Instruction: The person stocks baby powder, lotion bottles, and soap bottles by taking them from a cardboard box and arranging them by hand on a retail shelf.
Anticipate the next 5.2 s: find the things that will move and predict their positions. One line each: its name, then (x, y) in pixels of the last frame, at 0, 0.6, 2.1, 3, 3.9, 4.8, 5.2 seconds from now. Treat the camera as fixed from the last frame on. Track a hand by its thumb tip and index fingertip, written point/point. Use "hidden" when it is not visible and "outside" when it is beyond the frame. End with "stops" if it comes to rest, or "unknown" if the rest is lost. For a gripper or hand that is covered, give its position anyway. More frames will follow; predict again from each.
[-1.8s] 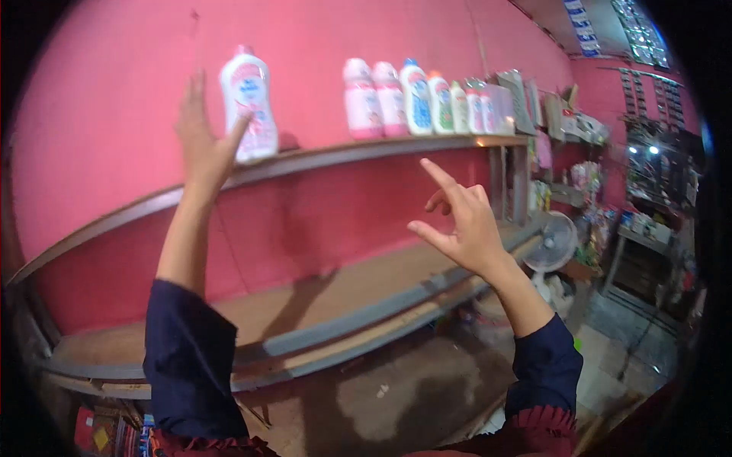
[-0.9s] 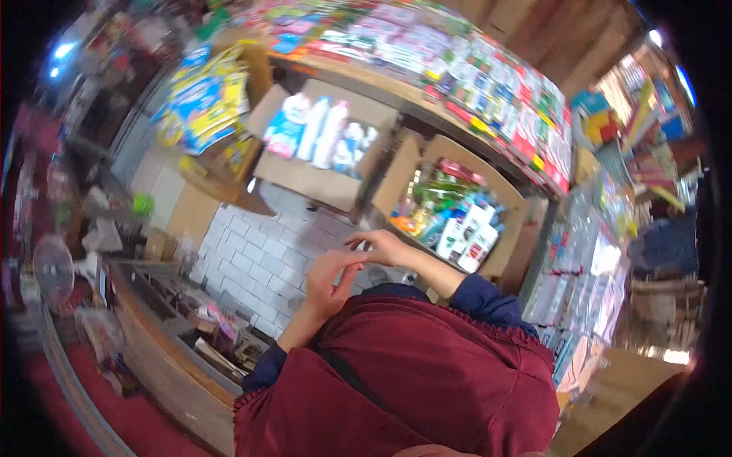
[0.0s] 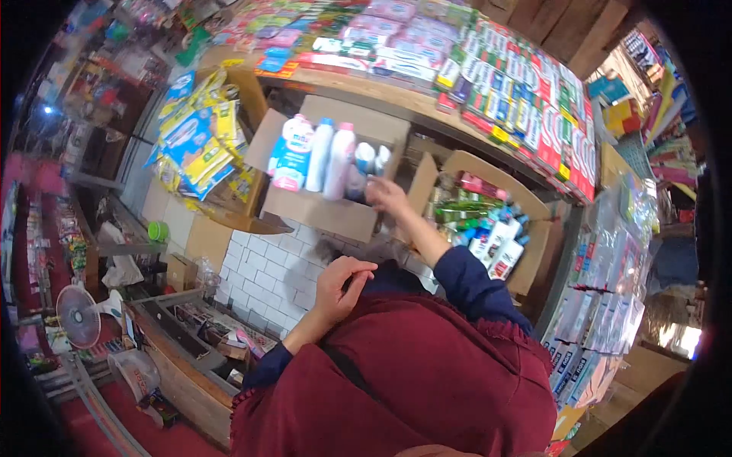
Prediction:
white My Baby powder bottle with blue cap: (320, 155) (320, 155) (477, 209) (197, 286) outside hidden hidden
white My Baby powder bottle with pink cap: (340, 161) (333, 149) (345, 151) (222, 325) outside outside outside
left hand: (361, 273)/(370, 270) (210, 201)/(215, 197) (348, 173)/(335, 151) (209, 372)/(203, 299) outside outside outside
right hand: (368, 188)/(368, 179) (320, 153)/(341, 126) (513, 205)/(559, 195) (178, 257)/(163, 163) outside/(135, 454) unknown

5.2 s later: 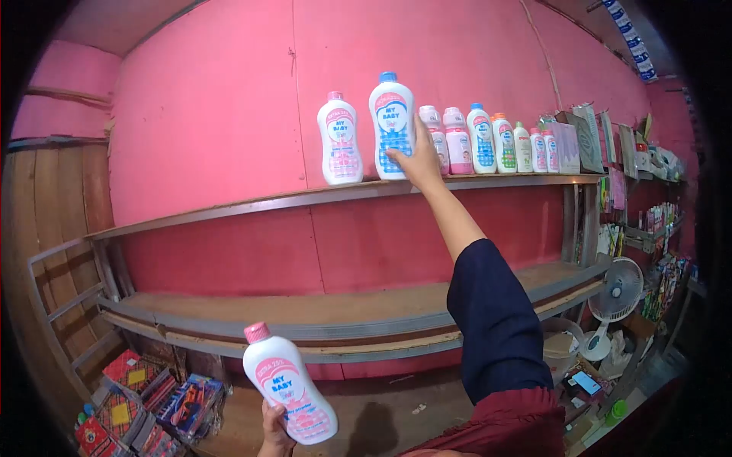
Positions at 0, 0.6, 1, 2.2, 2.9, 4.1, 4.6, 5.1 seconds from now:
white My Baby powder bottle with pink cap: (288, 385) (281, 382) (281, 382) (285, 384) (304, 134) (351, 135) stops
left hand: (278, 406)/(284, 380) (268, 396)/(275, 379) (270, 397)/(277, 380) (275, 401)/(278, 381) (291, 135)/(300, 129) (330, 139)/(322, 140) (355, 147)/(342, 136) (355, 151)/(346, 140)
right hand: (389, 153)/(419, 114) (389, 170)/(389, 137) (393, 170)/(398, 140) (433, 164)/(435, 161) (336, 149)/(348, 133) (355, 167)/(366, 124) (360, 175)/(354, 144) (362, 176)/(356, 148)

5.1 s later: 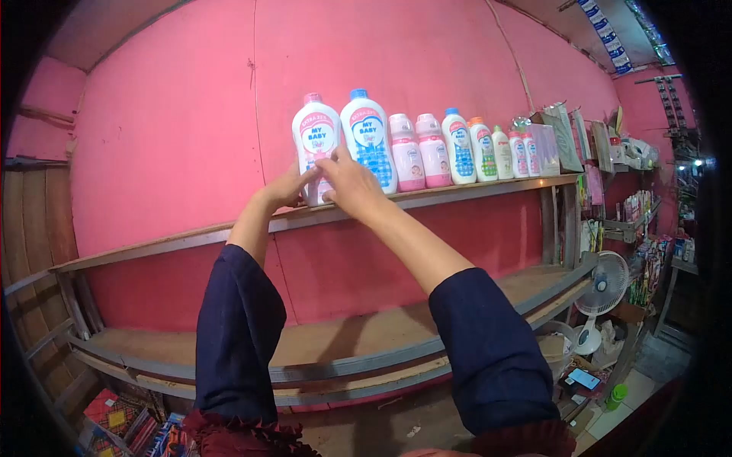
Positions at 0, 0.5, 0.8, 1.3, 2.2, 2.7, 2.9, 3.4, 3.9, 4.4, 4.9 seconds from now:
left hand: (321, 168)/(310, 155) (321, 164)/(316, 167) (321, 168)/(317, 169) (337, 213)/(329, 164) unknown
right hand: (331, 195)/(323, 164) (329, 194)/(322, 165) (355, 249)/(355, 204) (443, 377)/(453, 340) unknown

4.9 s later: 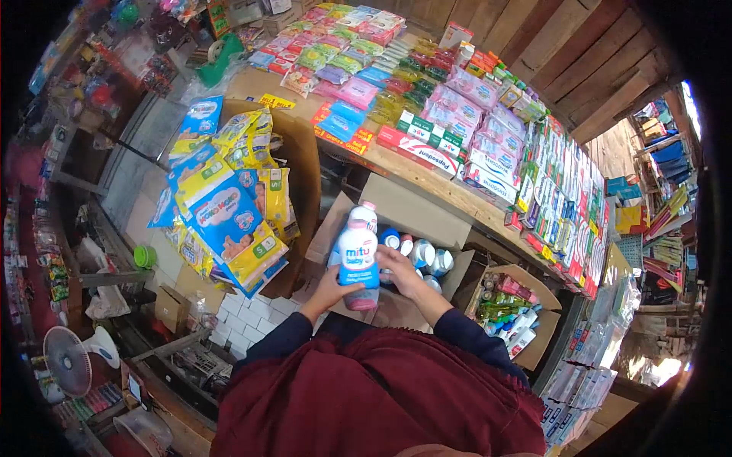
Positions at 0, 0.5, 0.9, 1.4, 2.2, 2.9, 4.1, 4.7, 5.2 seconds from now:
blue and white Mitu baby powder bottle: (359, 265) (311, 285) (326, 329) (386, 432) hidden hidden hidden hidden hidden
blue and white Mitu baby powder bottle: (352, 230) (353, 240) (369, 264) (410, 398) hidden hidden hidden hidden hidden
left hand: (362, 287)/(353, 268) (317, 306)/(304, 288) (334, 347)/(323, 333) (396, 446)/(380, 426) unknown
right hand: (377, 256)/(378, 248) (346, 243)/(361, 241) (364, 270)/(375, 260) (414, 397)/(402, 382) unknown

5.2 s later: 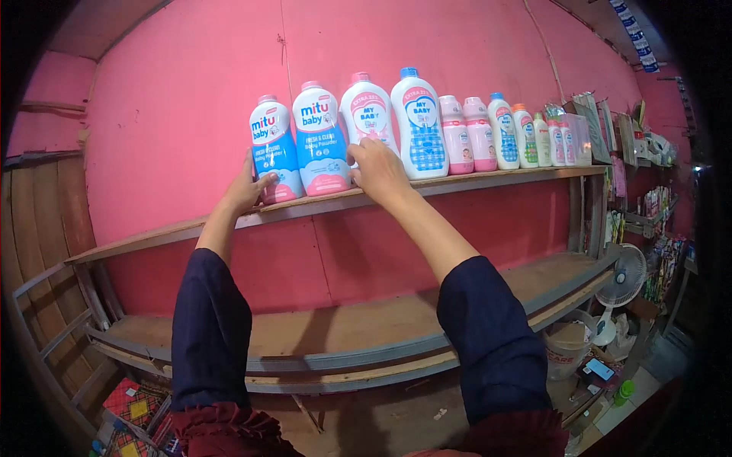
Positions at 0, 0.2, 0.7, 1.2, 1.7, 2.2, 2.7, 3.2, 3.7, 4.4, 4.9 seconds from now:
blue and white Mitu baby powder bottle: (274, 151) (275, 150) (276, 150) (274, 151) (250, 153) stops
left hand: (275, 175)/(247, 149) (275, 177)/(247, 149) (275, 182)/(247, 153) (273, 171)/(242, 143) (419, 446)/(446, 430) unknown
right hand: (353, 171)/(353, 160) (362, 165)/(361, 161) (347, 179)/(352, 172) (335, 197)/(340, 192) (419, 450)/(424, 445) unknown

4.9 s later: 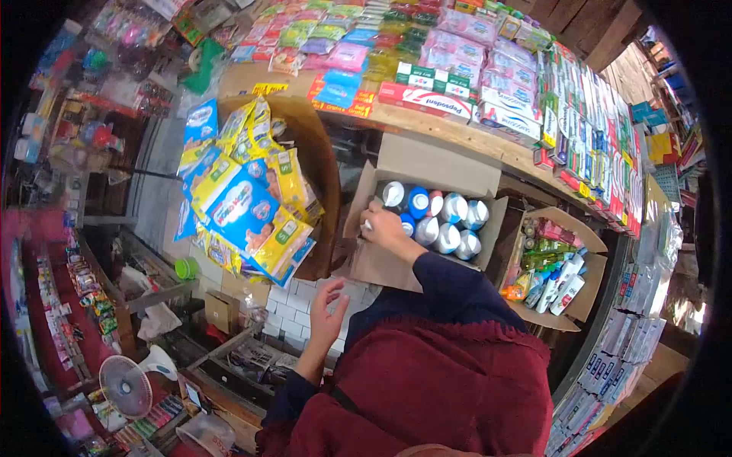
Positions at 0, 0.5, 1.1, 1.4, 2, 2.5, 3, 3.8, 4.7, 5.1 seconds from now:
white Shinzui pump soap bottle: (371, 224) (361, 272) (351, 295) (352, 318) outside outside outside outside outside outside
white Shinzui pump soap bottle: (392, 194) (392, 194) (391, 198) (393, 196) (370, 427) outside outside hidden hidden hidden
left hand: (347, 297)/(342, 280) (373, 288)/(347, 261) (377, 308)/(347, 293) (379, 332)/(353, 314) outside/(354, 434) outside outside outside outside outside
right hand: (366, 230)/(366, 222) (383, 272)/(357, 240) (395, 198)/(387, 191) (399, 201)/(391, 188) (382, 435)/(365, 425) outside outside unknown

